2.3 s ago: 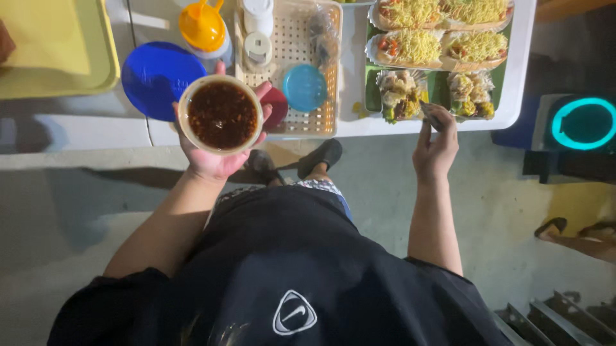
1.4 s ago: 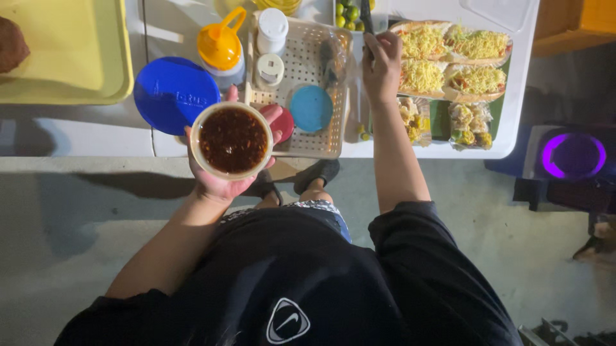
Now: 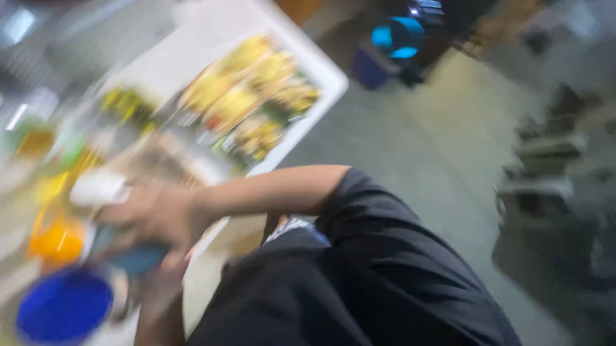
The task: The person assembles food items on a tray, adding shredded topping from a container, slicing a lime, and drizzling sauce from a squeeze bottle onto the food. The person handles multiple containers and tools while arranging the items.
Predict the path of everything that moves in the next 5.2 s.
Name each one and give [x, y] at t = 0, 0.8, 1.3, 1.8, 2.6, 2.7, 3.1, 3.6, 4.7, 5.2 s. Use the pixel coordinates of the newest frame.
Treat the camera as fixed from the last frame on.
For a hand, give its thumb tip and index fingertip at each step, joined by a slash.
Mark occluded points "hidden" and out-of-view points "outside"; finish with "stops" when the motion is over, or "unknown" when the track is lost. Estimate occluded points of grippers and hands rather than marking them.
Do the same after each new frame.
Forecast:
round chili sauce tub: [144, 266] [136, 222] [157, 217] [166, 185] [168, 199] stops
light blue round lid: [135, 252] [123, 202] [139, 213] [164, 178] [165, 197] stops
cheese-topped hot dog in paper tray: [212, 86] [212, 86] [212, 86] [212, 86] [212, 86] [212, 86] [212, 86] [195, 113] hidden hidden
cheese-topped hot dog in paper tray: [248, 56] [248, 56] [248, 56] [248, 56] [248, 56] [248, 56] [248, 56] [237, 61] stops
left hand: [142, 230]/[144, 195] [122, 221]/[152, 184] [130, 214]/[155, 178] [141, 221]/[153, 200] [184, 248]/[182, 224] [188, 234]/[183, 210] [183, 116]/[161, 109] [159, 138]/[159, 140] unknown
right hand: [170, 272]/[102, 259] [134, 232]/[105, 183] [145, 240]/[84, 203] [195, 199]/[134, 165] [205, 196]/[171, 168] [225, 159]/[207, 133] [263, 41]/[256, 32] [258, 44]/[250, 45] [259, 51]/[259, 51] [260, 49]/[259, 48]

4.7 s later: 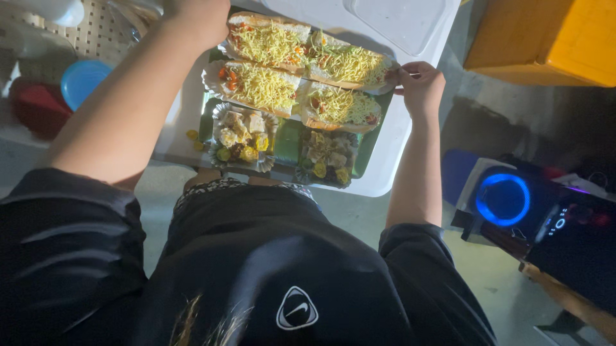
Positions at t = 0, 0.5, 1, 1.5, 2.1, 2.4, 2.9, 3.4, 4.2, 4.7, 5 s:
cheese-topped hot dog in paper tray: [255, 86] [255, 86] [255, 86] [258, 85] [256, 73] stops
foil tray of dumplings: [244, 137] [244, 137] [244, 137] [244, 137] [244, 137] [240, 130] [236, 123] stops
foil tray of dumplings: [327, 156] [327, 156] [327, 156] [327, 156] [327, 156] [327, 156] [327, 156] [327, 156] [326, 147] [328, 142] [319, 147]
right hand: [401, 69]/[401, 68] [403, 68]/[405, 66] [397, 96]/[400, 89] [385, 114]/[384, 110] [372, 128]/[371, 120] [280, 127]/[284, 115] [282, 117]/[284, 109] [358, 158]/[362, 148] [353, 144]/[353, 137] [363, 147]/[374, 133] [240, 170]/[237, 130]

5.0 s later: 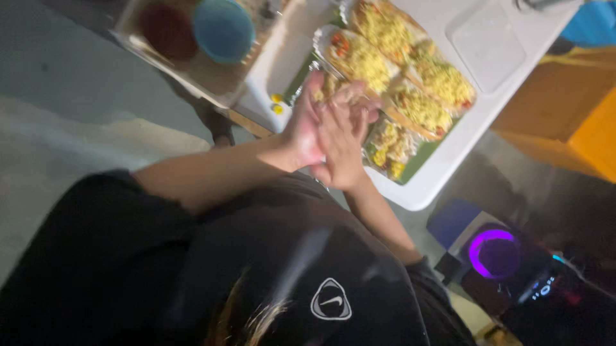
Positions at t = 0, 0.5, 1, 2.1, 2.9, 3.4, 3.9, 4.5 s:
clear bag of small black forks: hidden [280, 6] [280, 4] [273, 39] [298, 52] [291, 52] [283, 53] [298, 62]
small black plastic fork: hidden hidden hidden hidden [307, 73] [393, 95] [367, 107] hidden
left hand: [315, 76]/[359, 79] [141, 12]/outside [192, 27]/[217, 1] [261, 36]/[280, 41] [277, 48]/[312, 50] [267, 42]/[294, 48] [255, 38]/[281, 49] [273, 51]/[300, 60]
right hand: [326, 147]/[343, 110] [288, 31]/[291, 15] [297, 25]/[293, 9] [288, 81]/[291, 61] [310, 88]/[316, 78] [396, 94]/[397, 92] [370, 121]/[369, 112] [330, 96]/[338, 87]

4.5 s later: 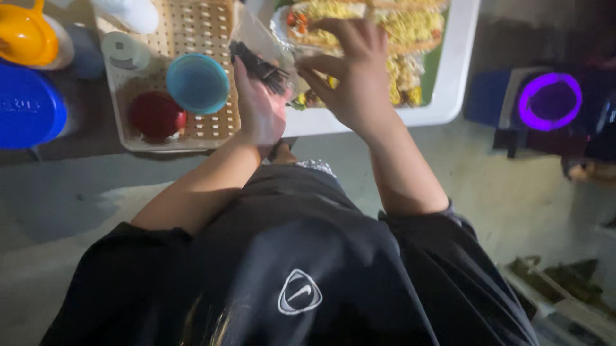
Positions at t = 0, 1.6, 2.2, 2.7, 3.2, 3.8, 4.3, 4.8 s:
clear bag of small black forks: [262, 60] [304, 37] [248, 39] [209, 59] [198, 64] [191, 62] [222, 57] [204, 9]
small black plastic fork: hidden hidden [429, 79] [422, 65] [418, 72] [409, 70] hidden hidden
left hand: [234, 65]/[260, 54] [286, 4]/outside [210, 24]/[240, 33] [172, 54]/[206, 59] [161, 59]/[196, 67] [157, 56]/[190, 65] [203, 61]/[223, 49] [121, 103]/[104, 60]
right hand: [311, 73]/[313, 60] [433, 68]/[426, 50] [419, 87]/[419, 82] [412, 67]/[415, 65] [409, 75]/[408, 74] [403, 71]/[409, 71] [256, 92]/[277, 26] [221, 14]/outside

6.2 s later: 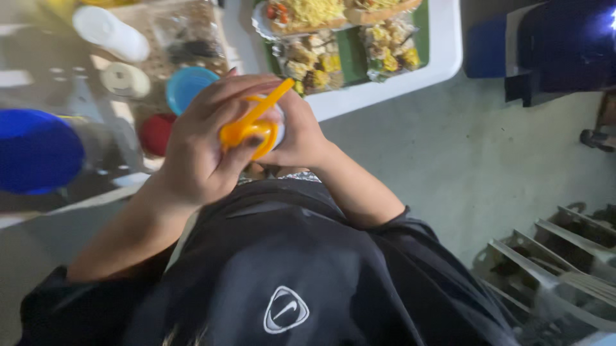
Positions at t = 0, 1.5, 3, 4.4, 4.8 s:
squeeze bottle with orange cap: [258, 127] [346, 108] [352, 104] [407, 102] [429, 102]
left hand: [265, 139]/[257, 97] [326, 48]/[311, 41] [330, 47]/[320, 39] [388, 41]/[385, 39] [400, 43]/[396, 42]
right hand: [248, 153]/[255, 89] [334, 123]/[358, 90] [343, 119]/[361, 86] [402, 108]/[411, 86] [420, 106]/[435, 88]

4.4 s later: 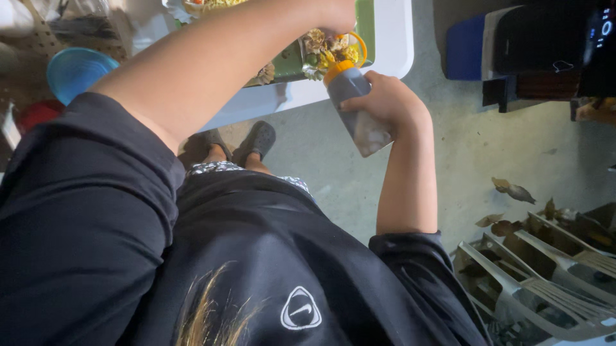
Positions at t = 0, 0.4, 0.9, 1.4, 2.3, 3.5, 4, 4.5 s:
squeeze bottle with orange cap: [354, 104] [379, 105] [370, 87] [370, 89] [351, 109] [277, 94] [147, 106] [137, 98]
left hand: [341, 34]/[338, 31] [353, 37]/[350, 35] [343, 21]/[341, 19] [353, 14]/[350, 13] [344, 30]/[344, 26] [256, 37]/[255, 19] outside [86, 147]/[84, 132]
right hand: [346, 111]/[360, 86] [367, 109]/[388, 91] [358, 90]/[380, 68] [358, 92]/[379, 71] [338, 107]/[362, 91] [278, 117]/[297, 63] [142, 142]/[131, 81] [141, 130]/[129, 69]

